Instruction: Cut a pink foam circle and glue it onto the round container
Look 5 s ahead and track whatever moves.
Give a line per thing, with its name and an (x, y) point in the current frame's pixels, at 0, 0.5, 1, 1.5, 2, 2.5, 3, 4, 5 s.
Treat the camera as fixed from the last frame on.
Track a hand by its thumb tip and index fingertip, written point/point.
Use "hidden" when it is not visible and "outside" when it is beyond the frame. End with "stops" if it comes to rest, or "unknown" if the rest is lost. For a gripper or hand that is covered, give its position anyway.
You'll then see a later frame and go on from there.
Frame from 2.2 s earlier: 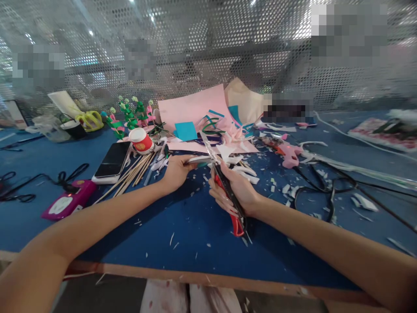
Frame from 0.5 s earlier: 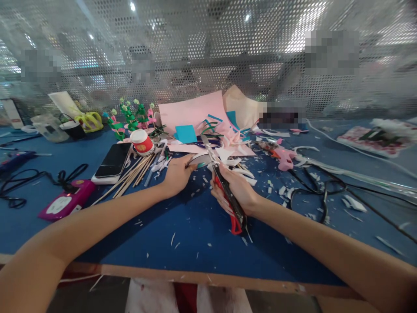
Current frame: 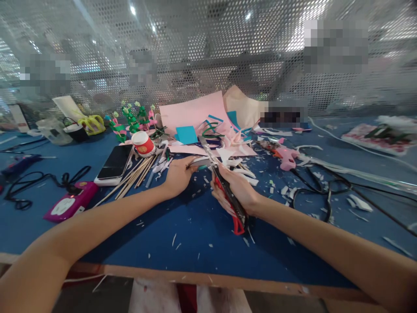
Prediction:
left hand: (197, 166)/(204, 160) (197, 167)/(202, 164) (198, 168)/(201, 167) (197, 167)/(197, 168) (196, 167)/(198, 167) (196, 168)/(201, 164) (199, 170)/(202, 165) (202, 169)/(201, 162) (199, 168)/(203, 165)

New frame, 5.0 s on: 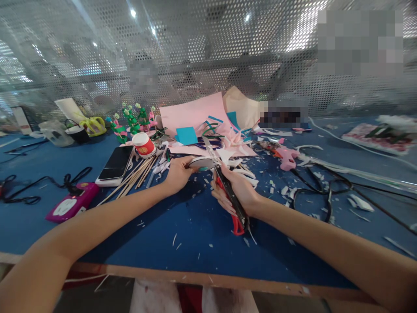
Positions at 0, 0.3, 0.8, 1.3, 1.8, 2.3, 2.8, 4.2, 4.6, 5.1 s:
left hand: (199, 169)/(203, 166) (204, 169)/(204, 166) (203, 168)/(201, 164) (203, 171)/(204, 170) (199, 163)/(198, 155) (198, 168)/(203, 162) (198, 168)/(204, 163) (197, 163)/(196, 163) (199, 167)/(201, 168) (198, 164)/(193, 168)

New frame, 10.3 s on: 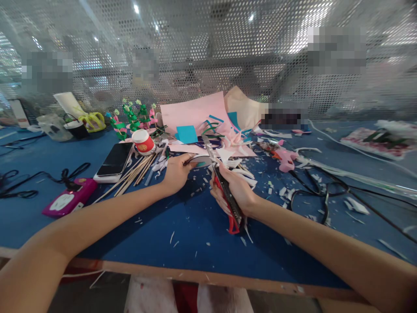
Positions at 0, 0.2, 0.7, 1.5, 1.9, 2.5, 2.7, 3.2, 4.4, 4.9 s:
red and black utility knife: (224, 185) (223, 185) (223, 188) (238, 180) (226, 183) (224, 182) (225, 183) (225, 182) (223, 185) (223, 189)
left hand: (196, 163)/(198, 162) (196, 162)/(197, 161) (198, 166)/(205, 166) (196, 155)/(194, 149) (199, 161)/(194, 150) (198, 165)/(199, 157) (199, 166)/(200, 159) (198, 166)/(200, 160) (194, 166)/(195, 168) (195, 165)/(193, 170)

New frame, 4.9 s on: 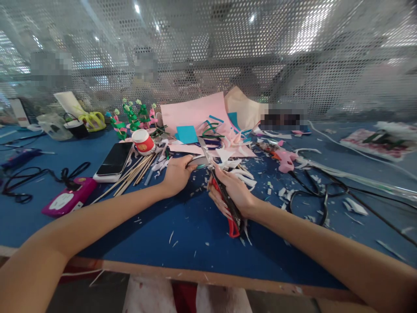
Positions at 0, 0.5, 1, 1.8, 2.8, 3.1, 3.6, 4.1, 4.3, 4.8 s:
left hand: (195, 165)/(193, 170) (195, 164)/(195, 167) (195, 165)/(198, 167) (198, 167)/(202, 167) (197, 167)/(203, 165) (195, 165)/(198, 166) (195, 165)/(198, 166) (195, 165)/(197, 167) (196, 165)/(200, 165) (198, 167)/(201, 166)

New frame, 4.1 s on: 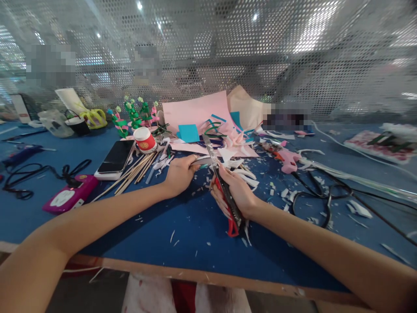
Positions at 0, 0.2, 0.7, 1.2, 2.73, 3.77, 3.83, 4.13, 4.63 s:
red and black utility knife: (224, 187) (224, 187) (222, 190) (223, 188) (221, 191) (230, 176) (230, 176) (228, 179) (223, 185)
left hand: (197, 164)/(199, 166) (198, 165)/(202, 164) (200, 166)/(203, 166) (199, 164)/(199, 166) (198, 168)/(201, 170) (202, 158)/(194, 144) (201, 158)/(193, 146) (201, 159)/(196, 146) (199, 161)/(202, 157)
right hand: (216, 162)/(215, 180) (215, 161)/(215, 181) (211, 163)/(213, 183) (215, 161)/(215, 179) (209, 165)/(211, 185) (229, 154)/(224, 172) (229, 155)/(224, 172) (222, 157)/(221, 175) (215, 161)/(216, 177)

